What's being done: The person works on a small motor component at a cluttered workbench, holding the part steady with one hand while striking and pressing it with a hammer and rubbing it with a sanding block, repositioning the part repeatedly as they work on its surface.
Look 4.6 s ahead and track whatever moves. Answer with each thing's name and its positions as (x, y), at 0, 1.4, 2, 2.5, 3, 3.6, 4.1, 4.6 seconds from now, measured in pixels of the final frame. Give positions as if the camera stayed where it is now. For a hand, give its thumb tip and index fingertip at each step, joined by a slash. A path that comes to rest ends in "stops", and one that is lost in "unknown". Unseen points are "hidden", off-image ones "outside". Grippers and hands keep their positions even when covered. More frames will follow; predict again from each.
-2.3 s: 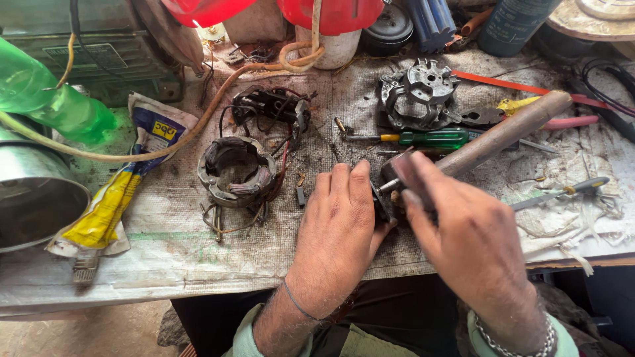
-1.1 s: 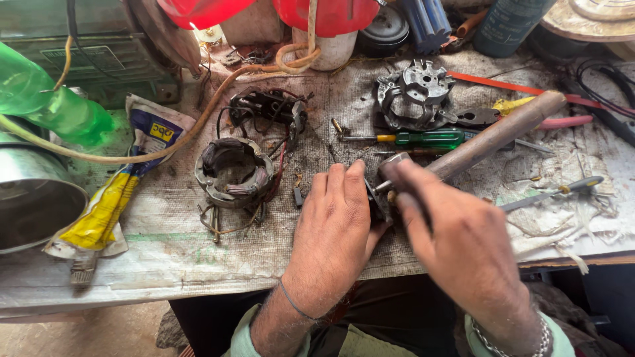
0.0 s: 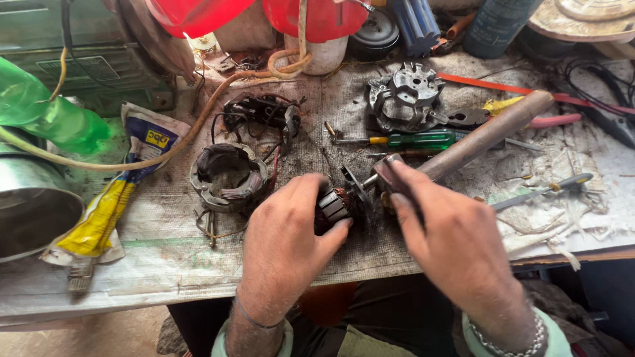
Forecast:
dark reddish sanding block: (399, 186) (405, 185) (390, 204) (394, 197) (404, 190) (388, 204) (388, 205) (393, 201)
left hand: (346, 228)/(323, 184) (348, 232)/(332, 186) (349, 219)/(326, 190) (346, 229)/(327, 187) (353, 225)/(334, 192) stops
right hand: (391, 204)/(390, 166) (395, 204)/(397, 170) (384, 214)/(385, 173) (385, 205)/(386, 171) (392, 206)/(392, 172) (390, 208)/(391, 170) (384, 215)/(384, 177) (387, 218)/(387, 184)

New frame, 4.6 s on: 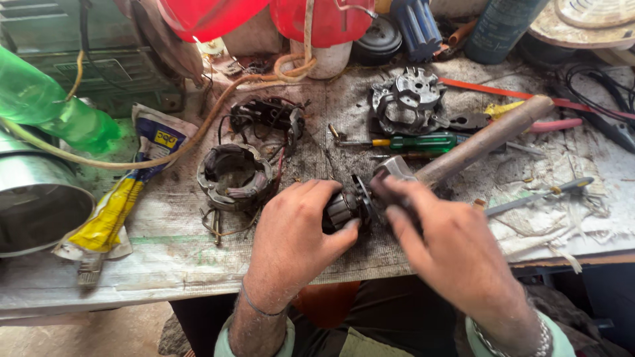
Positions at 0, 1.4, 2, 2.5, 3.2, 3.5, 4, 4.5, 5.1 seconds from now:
dark reddish sanding block: (395, 201) (400, 205) (407, 203) (393, 213) (387, 208) (401, 198) (425, 189) (432, 183) (397, 197)
left hand: (354, 225)/(336, 193) (354, 235)/(335, 200) (355, 239)/(339, 199) (354, 241)/(337, 202) (359, 227)/(341, 198) (356, 238)/(339, 195) (355, 227)/(336, 190) stops
right hand: (389, 217)/(389, 184) (397, 218)/(393, 185) (396, 216)/(391, 187) (393, 216)/(390, 184) (390, 213)/(389, 177) (397, 206)/(399, 176) (419, 206)/(420, 169) (417, 195)/(423, 157) (389, 213)/(392, 187)

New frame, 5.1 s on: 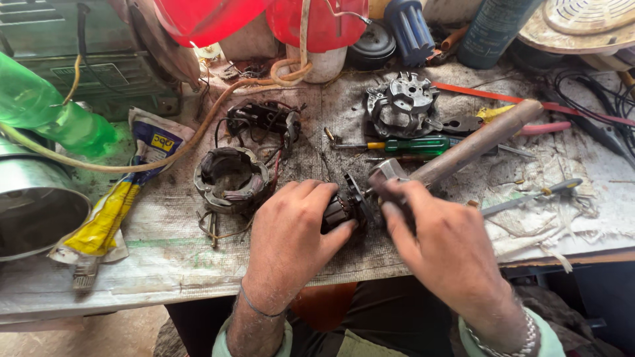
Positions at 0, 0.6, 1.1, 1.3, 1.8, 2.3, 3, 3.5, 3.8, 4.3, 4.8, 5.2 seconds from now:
motor armature with steel shaft: (344, 207) (347, 208) (346, 208) (346, 208) (346, 207) (348, 207) (349, 207) (352, 211) stops
dark reddish sanding block: (392, 197) (388, 208) (398, 201) (396, 201) (398, 196) (397, 198) (403, 195) (400, 201) (389, 214) (394, 216) (399, 213) (393, 210)
left hand: (348, 229)/(333, 193) (353, 227)/(334, 187) (350, 235)/(334, 188) (349, 232)/(332, 190) (350, 230)/(332, 194) (355, 227)/(335, 177) (352, 232)/(339, 188) (354, 238)/(340, 198) (360, 246)/(343, 197) (361, 246)/(342, 200) (359, 247)/(343, 198) (357, 236)/(342, 197)

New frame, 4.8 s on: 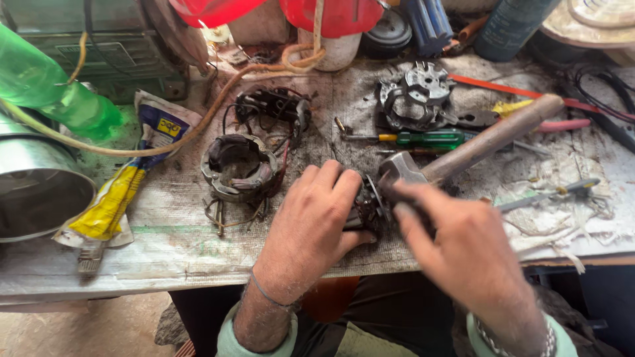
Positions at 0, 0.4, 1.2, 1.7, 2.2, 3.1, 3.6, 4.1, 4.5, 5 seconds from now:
dark reddish sanding block: (408, 206) (402, 203) (402, 205) (403, 200) (415, 196) (405, 203) (412, 196) (418, 190) (394, 205) (394, 205)
left hand: (366, 240)/(351, 190) (364, 229)/(350, 188) (361, 230)/(350, 192) (367, 220)/(352, 188) (362, 231)/(353, 192) (366, 226)/(354, 192) (359, 237)/(355, 185) (361, 232)/(357, 177) (362, 234)/(353, 164) (363, 227)/(352, 169)

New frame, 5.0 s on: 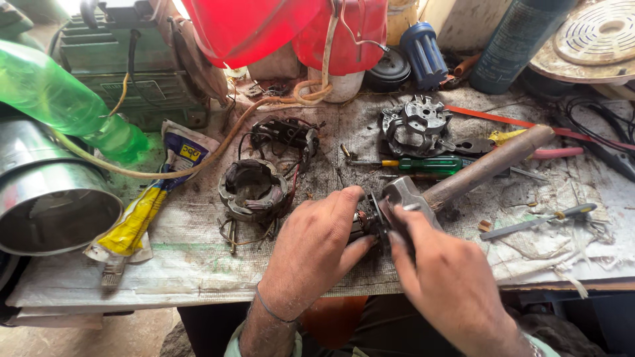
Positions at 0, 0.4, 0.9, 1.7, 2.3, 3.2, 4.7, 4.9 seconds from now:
dark reddish sanding block: (398, 225) (417, 206) (419, 209) (420, 211) (399, 227) (418, 210) (415, 215) (405, 221)
left hand: (368, 246)/(357, 190) (368, 245)/(355, 215) (365, 248)/(354, 220) (371, 247)/(352, 225) (369, 248)/(358, 216) (370, 253)/(351, 228) (366, 250)/(356, 218) (365, 249)/(356, 214)

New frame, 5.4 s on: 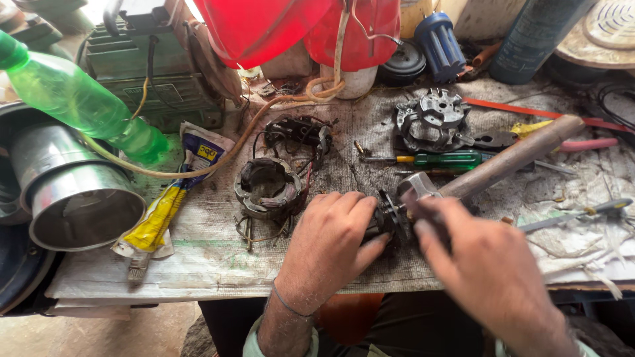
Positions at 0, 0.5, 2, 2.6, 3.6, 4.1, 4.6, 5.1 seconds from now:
dark reddish sanding block: (422, 214) (422, 212) (423, 211) (424, 211) (429, 205) (433, 203) (435, 203) (418, 214)
right hand: (419, 229)/(425, 204) (417, 228)/(425, 201) (414, 228)/(424, 198) (417, 225)/(429, 194) (418, 222)/(430, 193) (419, 217)/(431, 190) (429, 218)/(440, 188) (412, 226)/(420, 195)

